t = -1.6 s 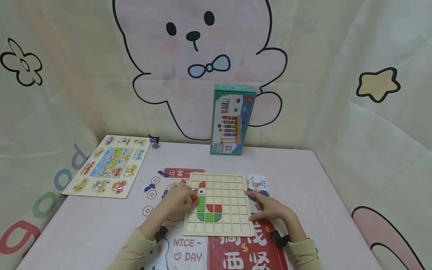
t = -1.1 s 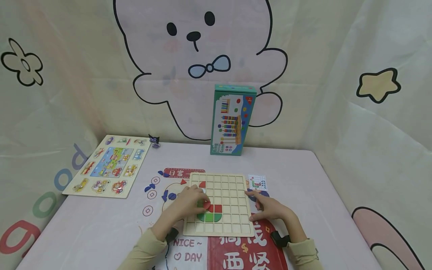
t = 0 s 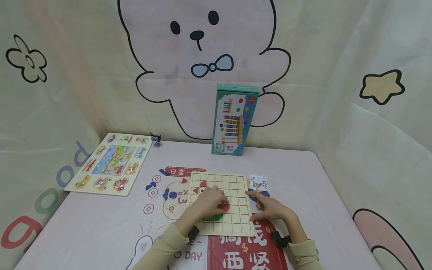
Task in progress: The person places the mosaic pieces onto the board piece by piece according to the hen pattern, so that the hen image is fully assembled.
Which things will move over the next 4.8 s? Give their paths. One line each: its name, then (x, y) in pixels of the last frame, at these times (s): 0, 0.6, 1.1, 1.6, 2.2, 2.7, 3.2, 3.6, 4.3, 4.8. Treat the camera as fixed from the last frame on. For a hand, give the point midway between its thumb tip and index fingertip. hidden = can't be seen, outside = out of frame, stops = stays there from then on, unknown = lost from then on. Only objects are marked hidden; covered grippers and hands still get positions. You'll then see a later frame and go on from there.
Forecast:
red triangle mosaic piece: (184, 181) (184, 181) (184, 181) (184, 181) (184, 181) (184, 181) (185, 181) (184, 182) (190, 189) (198, 197)
left hand: (230, 210) (232, 210) (231, 210) (221, 204) (201, 192) (188, 183) (186, 182) (186, 182) (193, 189) (201, 198)

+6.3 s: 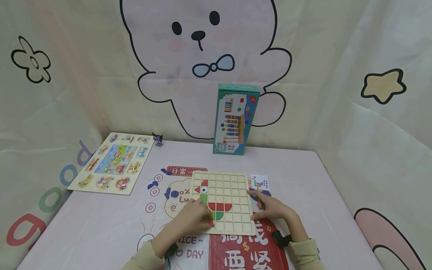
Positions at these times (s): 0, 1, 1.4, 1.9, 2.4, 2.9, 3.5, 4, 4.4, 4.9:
blue leaf-shaped mosaic piece: (150, 186) (150, 186) (150, 186) (150, 186) (149, 186) (149, 187) (149, 186) (151, 190) (159, 192) (170, 193)
left hand: (215, 225) (210, 223) (195, 214) (176, 206) (163, 196) (158, 192) (151, 189) (152, 191) (161, 194) (175, 197)

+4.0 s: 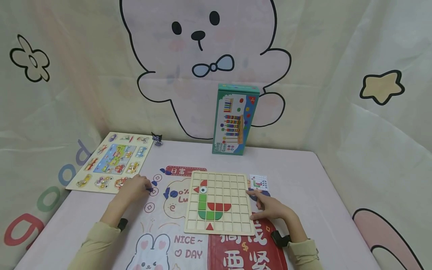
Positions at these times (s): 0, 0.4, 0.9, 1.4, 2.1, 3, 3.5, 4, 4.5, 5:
blue leaf-shaped mosaic piece: (150, 190) (159, 192) (169, 193) (185, 193) (203, 195) (222, 196) (228, 197) stops
left hand: (151, 191) (160, 194) (174, 197) (189, 197) (206, 197) (226, 199) (232, 200) (232, 201) (228, 199) (214, 195)

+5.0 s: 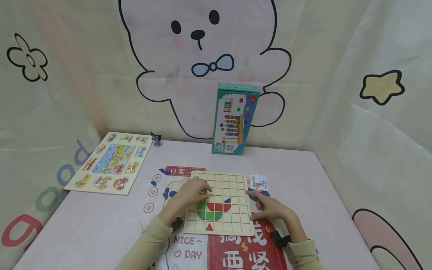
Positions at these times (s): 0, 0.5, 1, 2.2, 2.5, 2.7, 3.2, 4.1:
blue leaf-shaped mosaic piece: (153, 183) (153, 183) hidden (156, 181) (157, 180) (158, 180) (166, 181) (188, 182)
left hand: (213, 195) (193, 192) (169, 192) (158, 185) (158, 184) (158, 184) (166, 184) (190, 185)

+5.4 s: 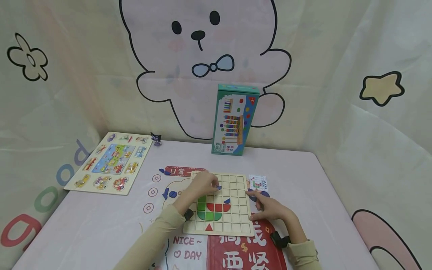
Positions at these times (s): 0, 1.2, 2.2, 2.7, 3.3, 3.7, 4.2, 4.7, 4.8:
blue leaf-shaped mosaic piece: (219, 187) (235, 192) stops
left hand: (221, 189) (236, 194) (233, 193) (221, 188) (197, 183) (182, 181) (166, 178) (163, 173) (163, 173)

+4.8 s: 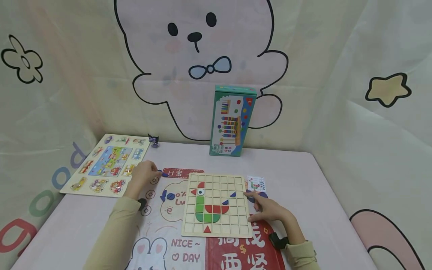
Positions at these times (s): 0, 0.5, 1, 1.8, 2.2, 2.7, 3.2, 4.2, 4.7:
blue leaf-shaped mosaic piece: (160, 171) (160, 169) (162, 169) (178, 172) (189, 177) (201, 183) (210, 188) (230, 197) (234, 200)
left hand: (160, 174) (161, 171) (163, 170) (181, 173) (192, 177) (204, 185) (214, 189) (233, 199) (237, 202)

